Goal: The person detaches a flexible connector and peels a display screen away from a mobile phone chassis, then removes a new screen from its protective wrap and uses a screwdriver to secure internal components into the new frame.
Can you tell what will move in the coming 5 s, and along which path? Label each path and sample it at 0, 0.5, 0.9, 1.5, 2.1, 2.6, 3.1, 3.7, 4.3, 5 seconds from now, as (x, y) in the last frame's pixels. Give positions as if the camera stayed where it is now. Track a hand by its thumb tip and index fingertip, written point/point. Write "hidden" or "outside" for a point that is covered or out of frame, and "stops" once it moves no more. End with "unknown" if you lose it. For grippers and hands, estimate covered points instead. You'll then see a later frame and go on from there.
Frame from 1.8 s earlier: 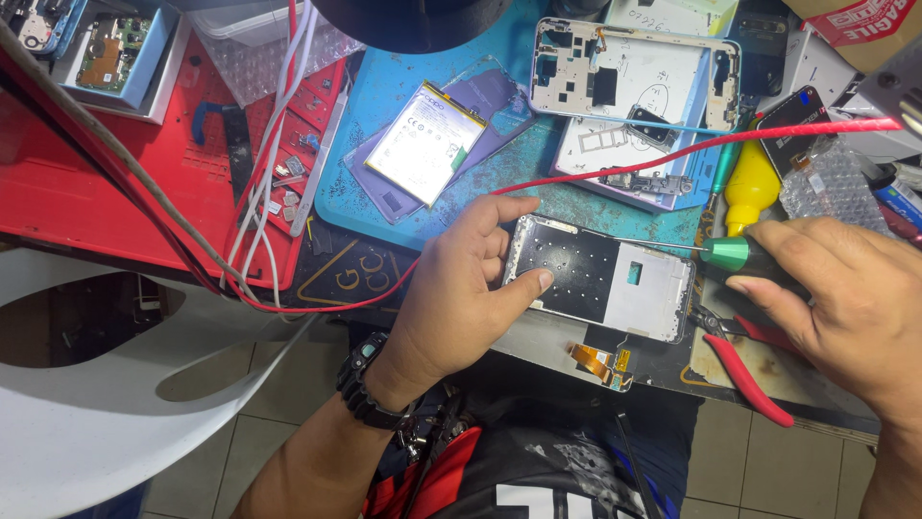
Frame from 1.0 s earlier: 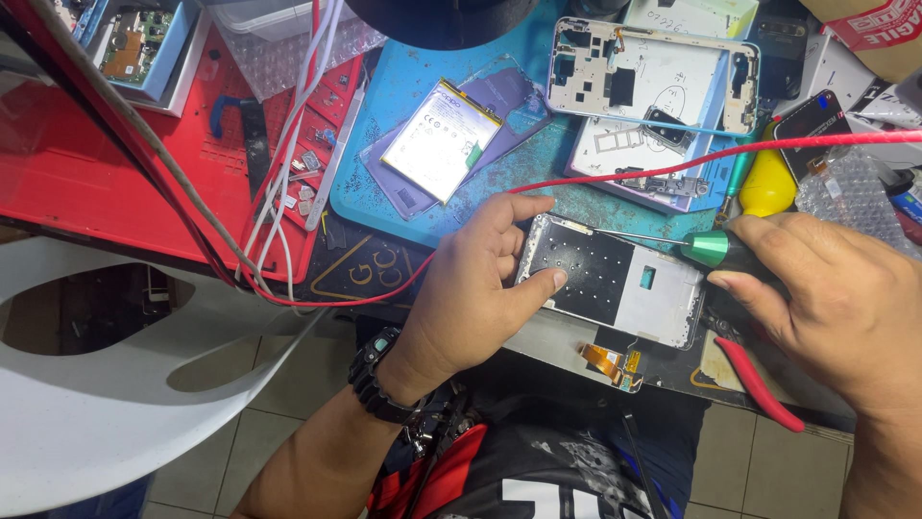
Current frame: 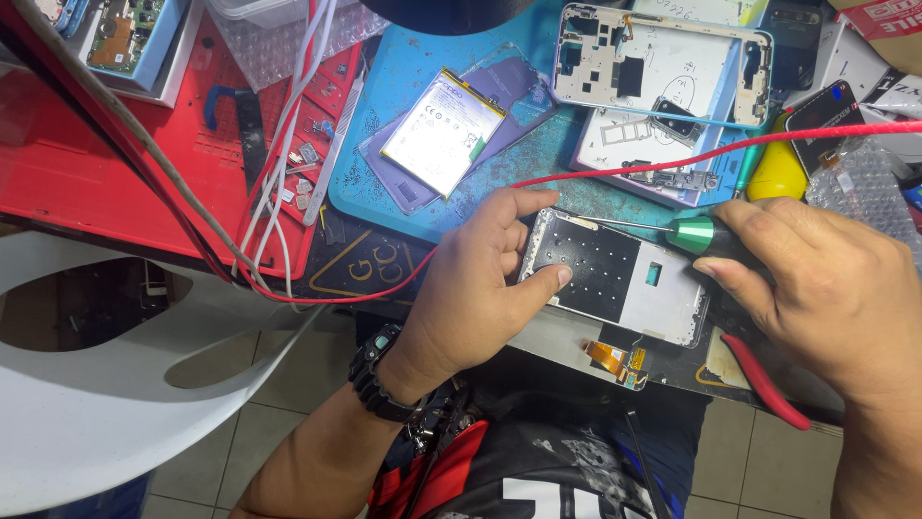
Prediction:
black and silver phone chassis: (617, 277) (617, 278) (616, 279) (617, 281) (609, 302) (615, 276) (625, 274) stops
green and black electric screwdriver tool: (700, 235) (689, 231) (686, 228) (684, 229) (700, 223) (733, 260) (756, 383) (738, 446) (863, 355) (864, 342)
left hand: (564, 272)/(553, 200) (565, 273)/(554, 201) (566, 275)/(552, 193) (565, 276)/(552, 205) (558, 268)/(566, 206) (567, 267)/(551, 191) (598, 351)/(611, 308) (619, 414)/(630, 410) (487, 403)/(480, 392) (576, 351)/(604, 319)
right hand: (699, 264)/(730, 214) (686, 261)/(718, 208) (681, 261)/(715, 205) (681, 264)/(720, 208) (699, 253)/(734, 197) (725, 293)/(755, 238) (752, 413)/(780, 348) (737, 485)/(749, 407) (850, 389)/(895, 362) (858, 377)/(886, 347)

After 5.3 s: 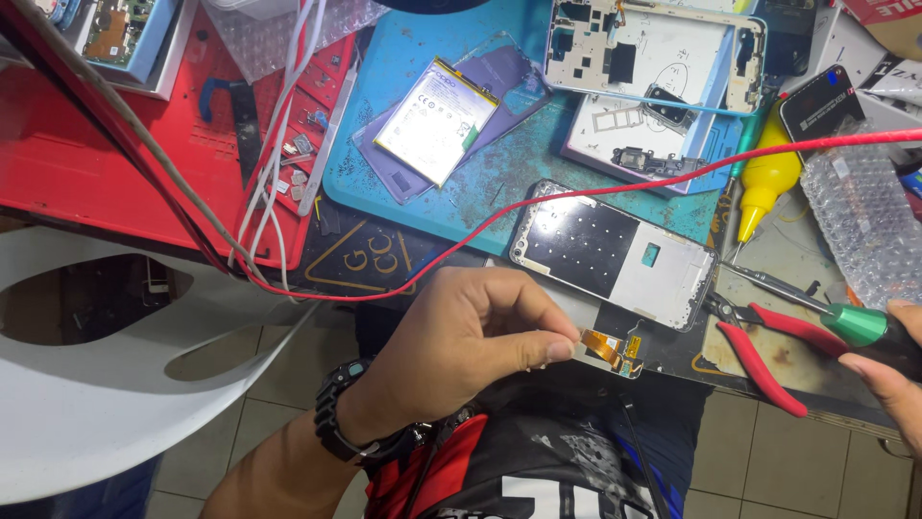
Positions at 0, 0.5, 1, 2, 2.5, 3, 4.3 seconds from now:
green and black electric screwdriver tool: (869, 329) (871, 334) (865, 327) (866, 287) (849, 272) (851, 250) (815, 269)
left hand: (561, 349)/(570, 331) (418, 357)/(373, 383) (456, 385)/(466, 370) (591, 297)/(619, 264) (591, 296)/(617, 264) (594, 300)/(618, 270) (600, 299)/(610, 276)
right hand: (851, 360)/(875, 341) (852, 365)/(873, 346) (895, 365)/(895, 332) (885, 336)/(877, 288) (861, 302)/(873, 250) (853, 292)/(864, 242) (817, 302)/(845, 255)

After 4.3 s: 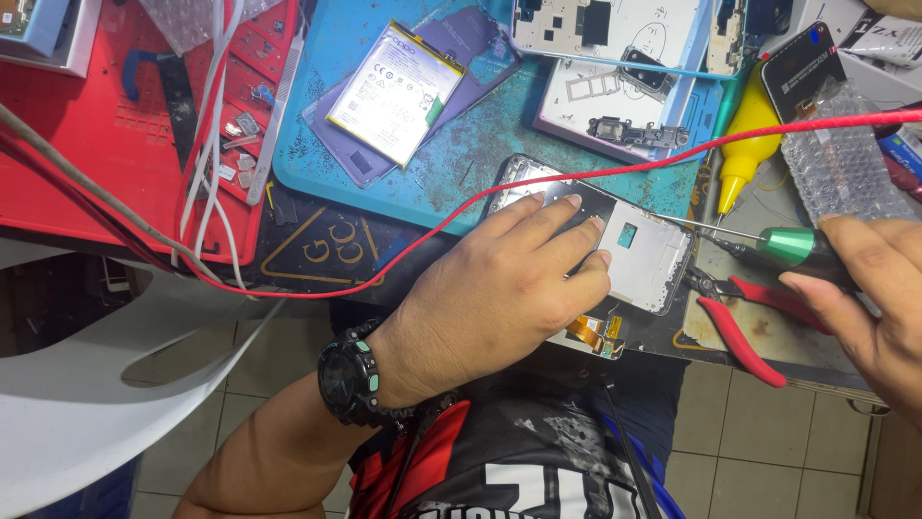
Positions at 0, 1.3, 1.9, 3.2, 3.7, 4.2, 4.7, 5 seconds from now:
green and black electric screwdriver tool: (798, 248) (820, 274) (815, 273) (756, 391) (734, 414) (726, 416) (793, 346) (697, 288)
left hand: (580, 291)/(591, 266) (578, 291)/(590, 267) (575, 289)/(590, 266) (638, 387)/(641, 372) (615, 419)/(621, 403) (589, 414)/(601, 402) (477, 359)/(454, 372) (471, 441)/(484, 389)
right hand: (799, 281)/(830, 234) (812, 303)/(848, 264) (803, 303)/(836, 267) (759, 430)/(764, 354) (742, 451)/(744, 372) (734, 454)/(738, 373) (717, 365)/(774, 267) (662, 326)/(703, 212)

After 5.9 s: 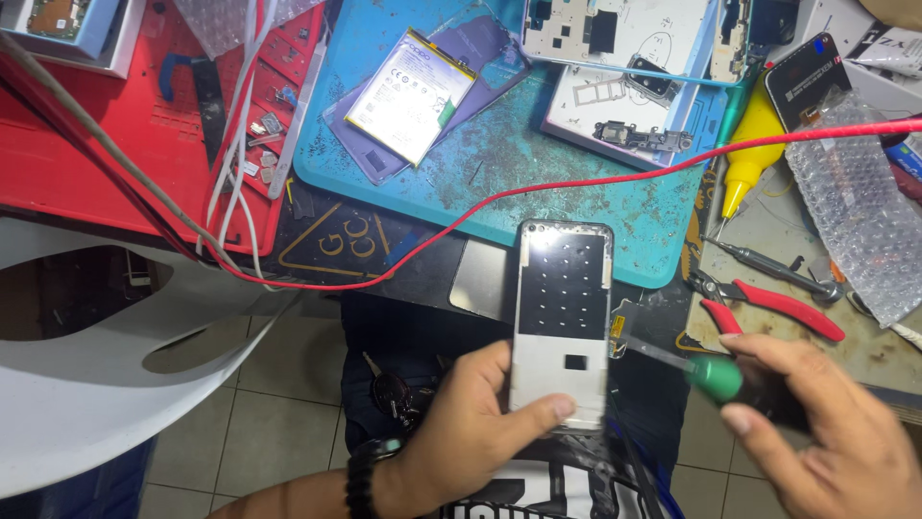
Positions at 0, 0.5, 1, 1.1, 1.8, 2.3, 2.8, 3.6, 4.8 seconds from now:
black and silver phone chassis: (562, 324) (525, 319) (533, 319) (533, 319) (537, 319) (539, 315) (535, 316) (532, 317) (522, 313)
green and black electric screwdriver tool: (726, 381) (734, 309) (724, 304) (722, 302) (718, 299) (714, 294) (695, 288) (667, 273) (683, 250)
left hand: (569, 407)/(577, 369) (526, 436)/(467, 287) (538, 445)/(492, 290) (539, 444)/(493, 291) (545, 441)/(495, 299) (548, 438)/(497, 298) (547, 436)/(497, 297) (541, 437)/(498, 294) (514, 432)/(495, 274)
right hand: (720, 415)/(735, 339) (734, 333)/(763, 285) (725, 330)/(756, 283) (724, 329)/(753, 284) (718, 325)/(748, 282) (718, 325)/(743, 273) (697, 318)/(722, 266) (669, 302)/(694, 250) (692, 278)/(706, 224)

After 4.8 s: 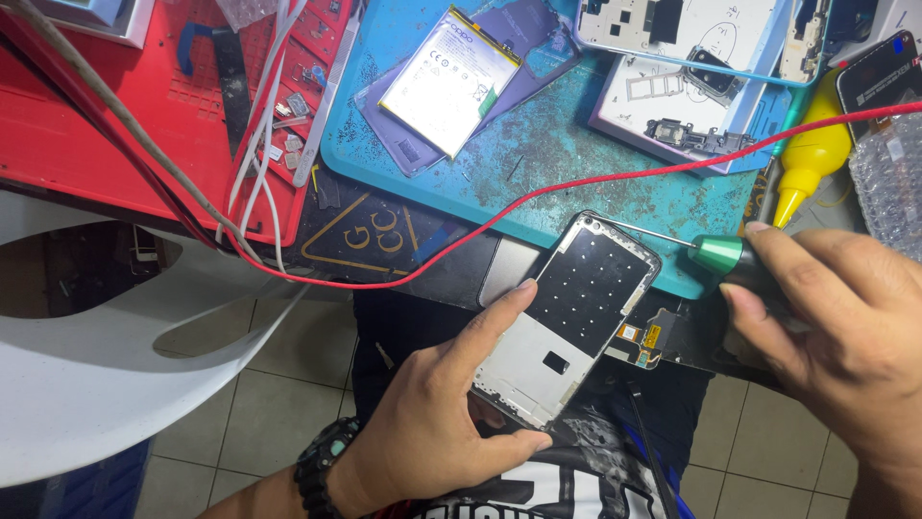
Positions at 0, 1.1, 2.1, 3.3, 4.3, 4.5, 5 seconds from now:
black and silver phone chassis: (563, 320) (563, 284) (624, 267) stops
green and black electric screwdriver tool: (726, 257) (792, 262) (839, 301) (836, 287) (785, 273) (777, 270) (842, 285)
left hand: (541, 440)/(529, 274) (496, 363)/(508, 232) (535, 314)/(588, 232) (529, 312)/(586, 232) stops
right hand: (732, 286)/(756, 231) (800, 299)/(839, 254) (833, 327)/(877, 289) (829, 316)/(866, 271) (784, 300)/(814, 245) (781, 300)/(811, 246) (834, 315)/(870, 265)

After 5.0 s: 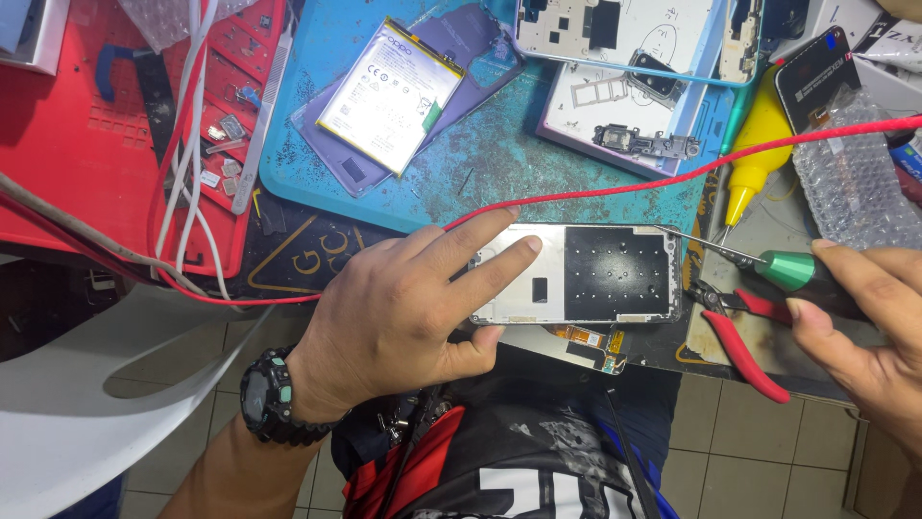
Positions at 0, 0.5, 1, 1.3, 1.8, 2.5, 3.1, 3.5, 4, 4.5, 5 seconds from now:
green and black electric screwdriver tool: (797, 274) (725, 263) (684, 254) (665, 249) (643, 245) (626, 245) (693, 254) (747, 262) (808, 273) stops
left hand: (486, 324)/(534, 246) (489, 328)/(531, 246) (490, 327)/(529, 252) (487, 325)/(520, 255) (491, 317)/(503, 278) (489, 320)/(499, 283) stops
right hand: (791, 303)/(822, 253) (729, 290)/(748, 234) (688, 284)/(704, 224) (671, 278)/(684, 220) (652, 277)/(662, 217) (636, 278)/(646, 218) (698, 286)/(717, 230) (748, 289)/(774, 239) (809, 313)/(825, 263) (813, 307)/(835, 249) (818, 303)/(841, 254)

